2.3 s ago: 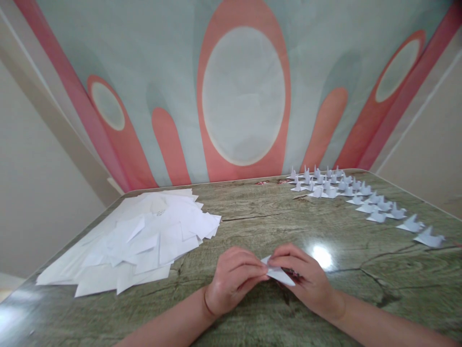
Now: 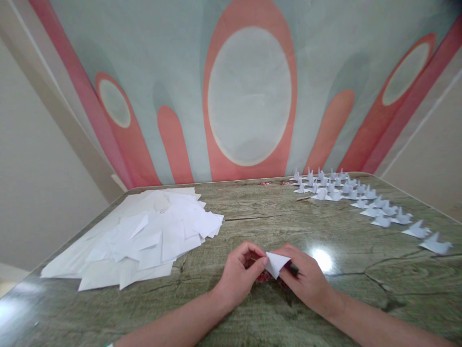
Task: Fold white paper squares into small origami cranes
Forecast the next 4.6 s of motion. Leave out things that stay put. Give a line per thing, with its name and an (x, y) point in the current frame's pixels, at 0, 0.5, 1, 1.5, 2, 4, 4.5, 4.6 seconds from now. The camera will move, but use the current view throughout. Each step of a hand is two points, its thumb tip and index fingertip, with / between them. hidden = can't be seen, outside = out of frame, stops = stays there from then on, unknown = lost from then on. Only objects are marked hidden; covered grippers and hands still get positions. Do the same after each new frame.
small folded white paper square: (276, 264) (274, 258) (271, 254) (270, 254) (268, 257) (259, 252) stops
left hand: (269, 260)/(262, 259) (272, 272)/(264, 256) (263, 260)/(269, 254) (262, 259)/(270, 253) (257, 261)/(265, 255) (248, 254)/(253, 245) stops
right hand: (279, 266)/(269, 258) (280, 262)/(271, 256) (284, 256)/(277, 253) (284, 257)/(276, 255) (282, 260)/(275, 257) (289, 307)/(286, 282) (273, 266)/(272, 251) (274, 267)/(270, 252)

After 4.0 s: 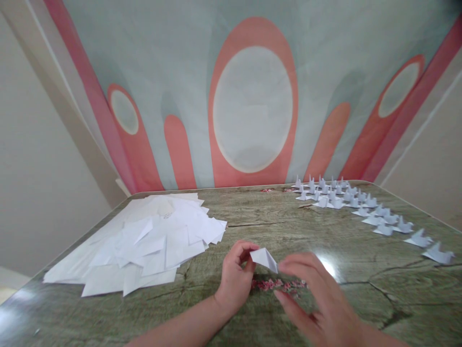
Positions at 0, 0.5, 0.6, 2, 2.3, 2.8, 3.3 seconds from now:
left hand: (252, 260)/(258, 252) (254, 259)/(259, 252) (253, 259)/(258, 252) (259, 260)/(262, 257) (261, 261)/(269, 253) (261, 262)/(266, 257) (269, 267)/(267, 255)
right hand: (295, 315)/(292, 289) (278, 273)/(277, 258) (279, 274)/(276, 258) (282, 264)/(274, 260) (283, 258)/(277, 254) (285, 262)/(277, 259) (286, 262)/(275, 259)

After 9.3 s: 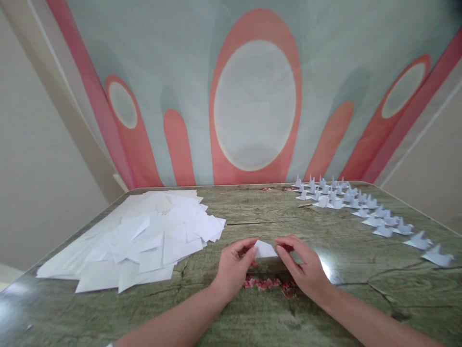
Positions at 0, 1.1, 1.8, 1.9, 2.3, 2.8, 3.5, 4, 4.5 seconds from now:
left hand: (258, 249)/(259, 241) (259, 251)/(259, 241) (263, 259)/(260, 249) (263, 259)/(260, 249) (266, 259)/(260, 250) (266, 259)/(261, 251) (269, 262)/(261, 253) (265, 264)/(263, 254) (268, 263)/(262, 249)
right hand: (281, 251)/(275, 245) (281, 251)/(280, 245) (280, 253)/(272, 248) (279, 255)/(270, 250) (275, 261)/(265, 254) (274, 262)/(264, 250) (274, 262)/(265, 248) (279, 256)/(267, 247) (276, 253)/(267, 249)

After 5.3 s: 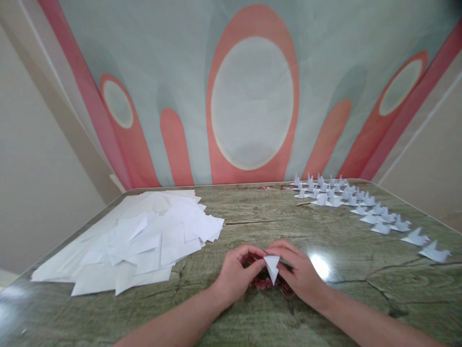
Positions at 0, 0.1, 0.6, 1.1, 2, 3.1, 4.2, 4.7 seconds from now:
small folded white paper square: (272, 266) (272, 266) (271, 266) (270, 263) (267, 254) (265, 255) stops
left hand: (267, 262)/(266, 259) (268, 263)/(266, 259) (266, 260)/(265, 257) (267, 260)/(263, 253) (261, 253)/(260, 254) (260, 251)/(261, 260) stops
right hand: (274, 261)/(265, 255) (275, 262)/(265, 256) (275, 261)/(264, 255) (275, 260)/(265, 256) (277, 256)/(274, 241) (277, 258)/(265, 254) (277, 252)/(273, 246) (277, 251)/(276, 249)

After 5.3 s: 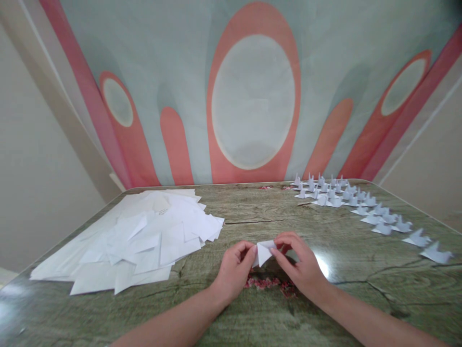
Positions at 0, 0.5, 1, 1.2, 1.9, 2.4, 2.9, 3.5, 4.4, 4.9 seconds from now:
small folded white paper square: (265, 252) (265, 252) (262, 254) (263, 252) (264, 253) (262, 254) (261, 258) (269, 233) (264, 228) (264, 225)
left hand: (259, 248)/(260, 258) (259, 250)/(260, 256) (269, 270)/(257, 246) (264, 264)/(261, 247) (253, 256)/(265, 249) (249, 257)/(263, 249) (257, 260)/(264, 254) (264, 236)/(270, 231) (264, 225)/(265, 227) (259, 223)/(260, 221)
right hand: (277, 251)/(275, 247) (274, 253)/(275, 253) (274, 249)/(274, 255) (275, 248)/(276, 255) (278, 246)/(277, 250) (277, 248)/(276, 253) (273, 254)/(273, 264) (283, 226)/(280, 236) (270, 224)/(274, 231) (273, 224)/(270, 226)

